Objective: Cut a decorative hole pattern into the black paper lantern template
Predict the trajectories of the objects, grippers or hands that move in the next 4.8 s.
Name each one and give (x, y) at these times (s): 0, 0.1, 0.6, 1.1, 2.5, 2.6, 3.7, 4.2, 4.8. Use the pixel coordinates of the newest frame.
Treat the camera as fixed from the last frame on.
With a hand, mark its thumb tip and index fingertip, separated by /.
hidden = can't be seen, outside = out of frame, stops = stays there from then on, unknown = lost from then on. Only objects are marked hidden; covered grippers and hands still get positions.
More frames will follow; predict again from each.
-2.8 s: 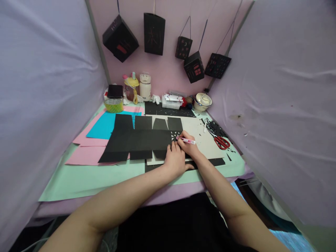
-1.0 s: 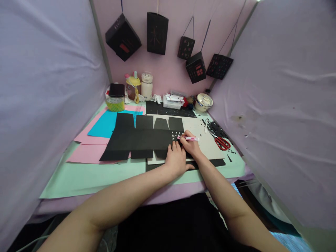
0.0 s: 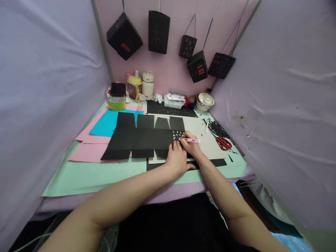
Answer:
pink craft knife: (191, 140) (191, 140) (190, 139) (191, 140) (194, 135) (192, 134) stops

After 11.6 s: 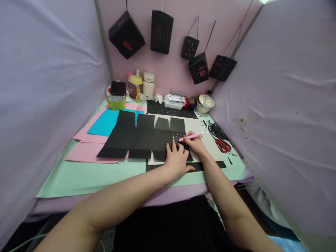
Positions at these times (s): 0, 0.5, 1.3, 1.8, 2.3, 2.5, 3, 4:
pink craft knife: (191, 137) (191, 136) (191, 137) (193, 135) (184, 138) (185, 138) (207, 133) (201, 135)
right hand: (185, 139)/(185, 138) (185, 138)/(186, 139) (185, 138)/(185, 138) (186, 134)/(185, 133) (178, 138)/(180, 134) (180, 138)/(182, 134) (204, 130)/(208, 128) (194, 128)/(193, 127)

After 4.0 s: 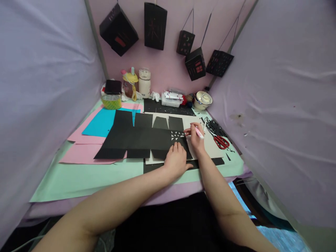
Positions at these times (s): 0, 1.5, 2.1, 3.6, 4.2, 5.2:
pink craft knife: (198, 132) (193, 135) (192, 135) (192, 139) stops
right hand: (192, 125)/(191, 125) (186, 134)/(186, 137) (185, 135)/(185, 137) (184, 137)/(185, 140) (184, 135)/(185, 139) (181, 136)/(183, 139)

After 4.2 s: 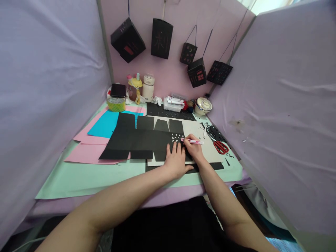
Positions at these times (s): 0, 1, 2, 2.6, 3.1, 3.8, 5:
right hand: (185, 139)/(186, 142) (182, 139)/(184, 143) (183, 139)/(185, 143) (183, 139)/(184, 142) (188, 135)/(187, 135) (187, 138)/(185, 140) (186, 138)/(185, 141)

